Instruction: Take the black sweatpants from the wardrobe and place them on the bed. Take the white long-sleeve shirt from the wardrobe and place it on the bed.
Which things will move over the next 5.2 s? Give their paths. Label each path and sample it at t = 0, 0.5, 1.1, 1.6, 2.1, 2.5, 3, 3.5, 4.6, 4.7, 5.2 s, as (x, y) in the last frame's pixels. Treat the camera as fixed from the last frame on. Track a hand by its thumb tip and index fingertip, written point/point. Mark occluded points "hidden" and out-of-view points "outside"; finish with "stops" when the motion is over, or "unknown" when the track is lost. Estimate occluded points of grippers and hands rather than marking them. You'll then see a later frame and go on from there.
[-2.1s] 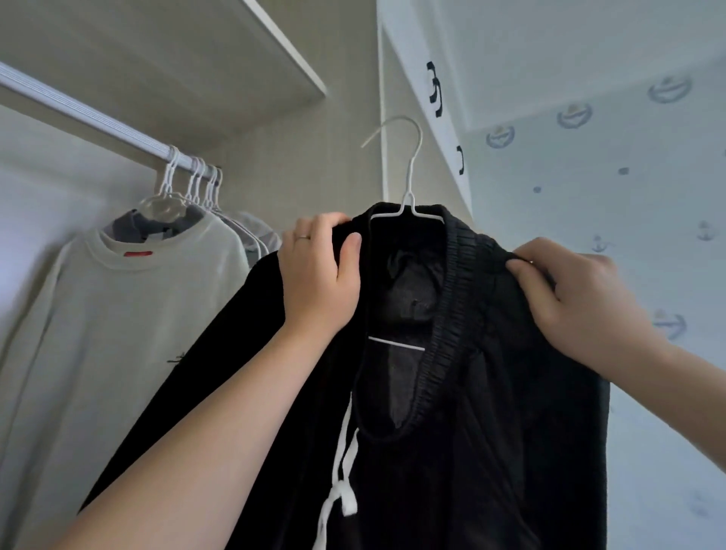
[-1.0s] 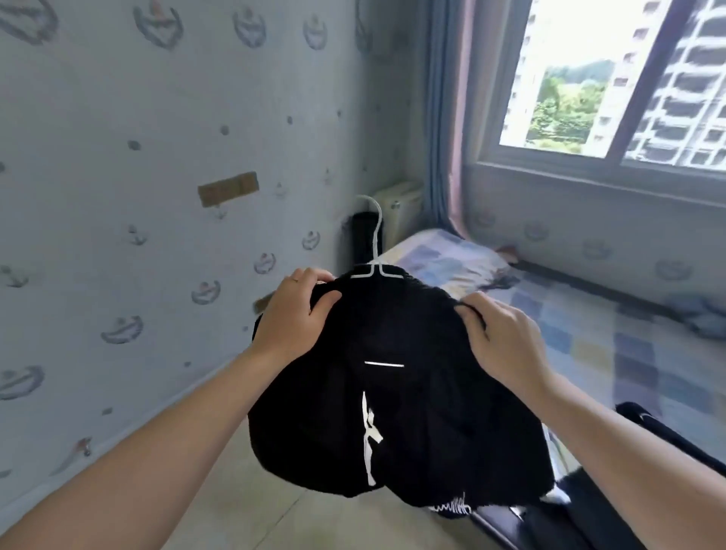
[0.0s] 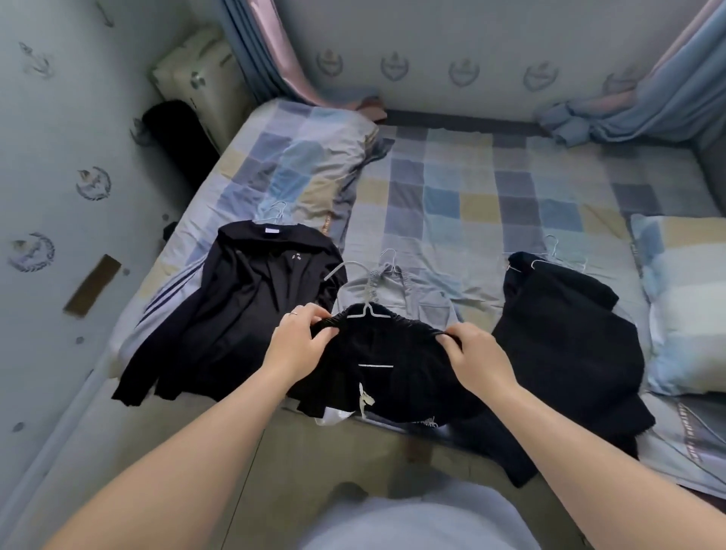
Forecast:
black drawstring sweatpants on hanger: (386, 369) (406, 336) (403, 327) (392, 318) stops
left hand: (335, 328)/(331, 320) (373, 291)/(367, 289) (372, 276)/(368, 272) (367, 298)/(363, 282) (346, 286)/(327, 267) (316, 339)/(281, 325) (250, 525)/(183, 548) unknown
right hand: (440, 334)/(442, 341) (452, 300)/(453, 308) (428, 285)/(432, 278) (398, 294)/(406, 276) (370, 268)/(373, 240) (340, 314)/(328, 281) (277, 489)/(233, 455) outside unknown

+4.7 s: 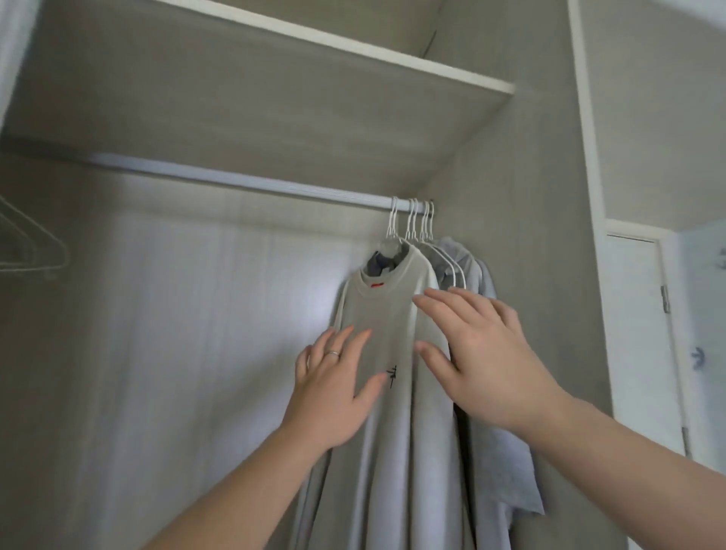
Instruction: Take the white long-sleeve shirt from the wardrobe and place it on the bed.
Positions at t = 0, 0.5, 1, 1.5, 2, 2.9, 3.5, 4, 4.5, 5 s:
white long-sleeve shirt on hanger: (391, 414) (391, 414) (382, 333) (379, 331) (365, 325) (591, 467) hidden hidden hidden hidden
left hand: (382, 368)/(366, 322) (366, 288)/(356, 266) (369, 272)/(362, 261) (372, 270)/(367, 260) (354, 250)/(349, 239) (451, 237)/(459, 252) unknown
right hand: (419, 344)/(415, 304) (399, 258)/(405, 241) (424, 251)/(426, 252) (413, 239)/(418, 245) (399, 211)/(409, 218) outside unknown

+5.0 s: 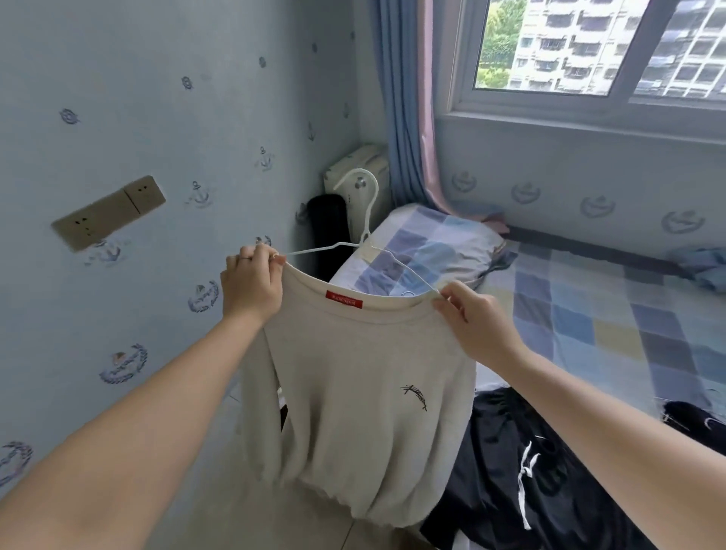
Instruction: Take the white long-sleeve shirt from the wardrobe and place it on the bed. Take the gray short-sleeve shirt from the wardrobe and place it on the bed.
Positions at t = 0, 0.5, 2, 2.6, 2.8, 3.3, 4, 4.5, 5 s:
white long-sleeve shirt on hanger: (357, 403) (370, 366) (381, 395) (381, 395) (381, 395) (381, 395) (381, 395) (381, 395) hidden
left hand: (275, 257)/(271, 261) (338, 259)/(334, 265) (379, 326)/(375, 314) (351, 367)/(332, 348) (326, 414)/(302, 399) outside outside unknown
right hand: (438, 298)/(445, 307) (445, 292)/(449, 298) (415, 326)/(426, 315) (391, 357)/(390, 340) (369, 388)/(362, 370) outside outside unknown

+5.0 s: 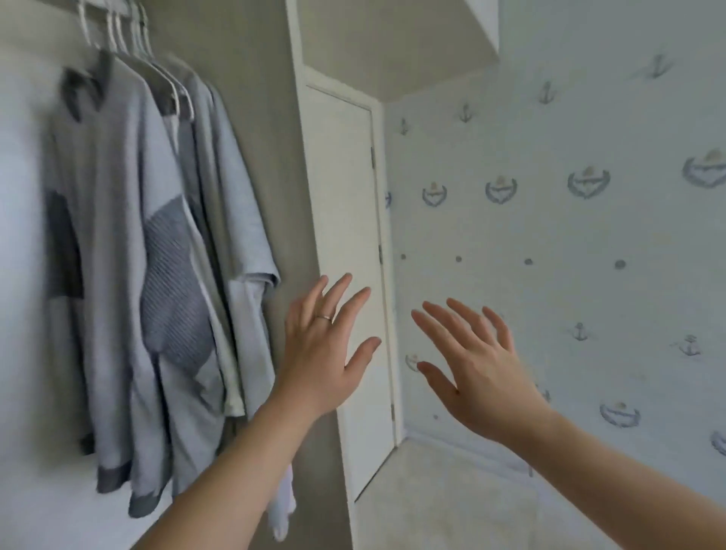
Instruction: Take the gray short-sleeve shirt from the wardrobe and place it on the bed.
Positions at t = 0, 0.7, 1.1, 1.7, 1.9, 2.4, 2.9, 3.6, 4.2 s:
gray dark-collared shirt on hanger: (130, 284) (130, 284) (81, 146) (77, 146) (62, 136) (81, 136) (300, 131) outside outside
left hand: (374, 336)/(365, 293) (73, 116)/(57, 92) (67, 99)/(54, 82) (57, 87)/(47, 73) (35, 67)/(17, 45) (30, 11)/(35, 4) outside (684, 164)/(683, 172) outside
right hand: (421, 361)/(418, 314) (143, 93)/(139, 64) (116, 66)/(123, 70) (102, 44)/(109, 60) (91, 19)/(107, 30) outside/(154, 1) outside outside outside

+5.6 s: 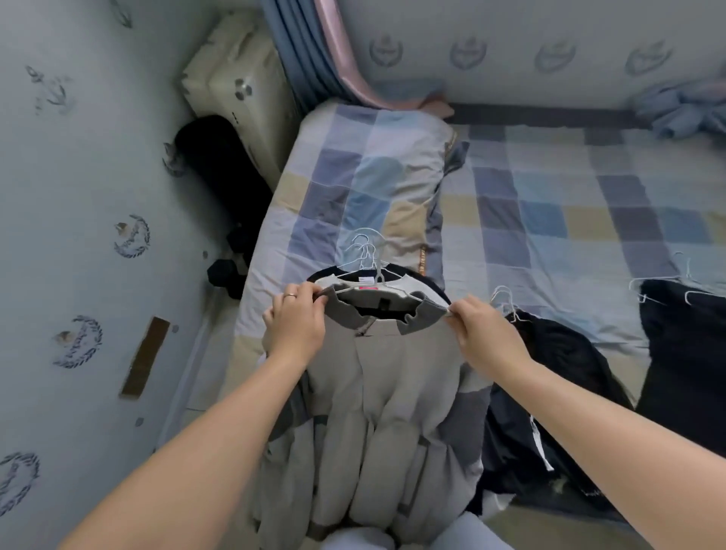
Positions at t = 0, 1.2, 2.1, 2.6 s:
gray dark-collared shirt on hanger: (380, 414) (375, 387) stops
left hand: (319, 296)/(316, 294) (353, 329)/(341, 306) outside/(289, 506) outside
right hand: (449, 314)/(451, 319) (401, 328)/(409, 305) (397, 530)/(369, 458) outside

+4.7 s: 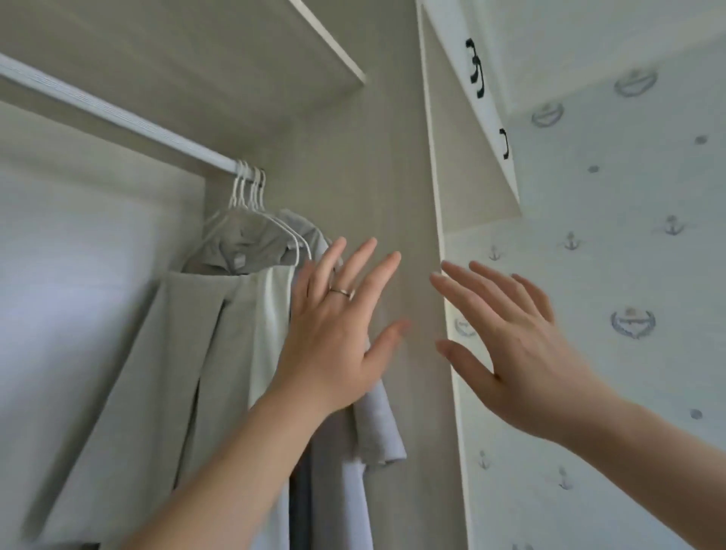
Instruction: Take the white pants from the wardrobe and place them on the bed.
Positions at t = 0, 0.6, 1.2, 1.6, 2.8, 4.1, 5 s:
white pants on hanger: (181, 391) (181, 391) (179, 305) (167, 288) outside hidden hidden
left hand: (403, 315)/(391, 257) (217, 244)/(200, 221) (199, 224)/(194, 214) (184, 187)/(190, 191) outside/(724, 170) unknown
right hand: (441, 340)/(434, 280) (261, 230)/(267, 226) (268, 204)/(268, 210) (267, 173)/(274, 180) outside unknown

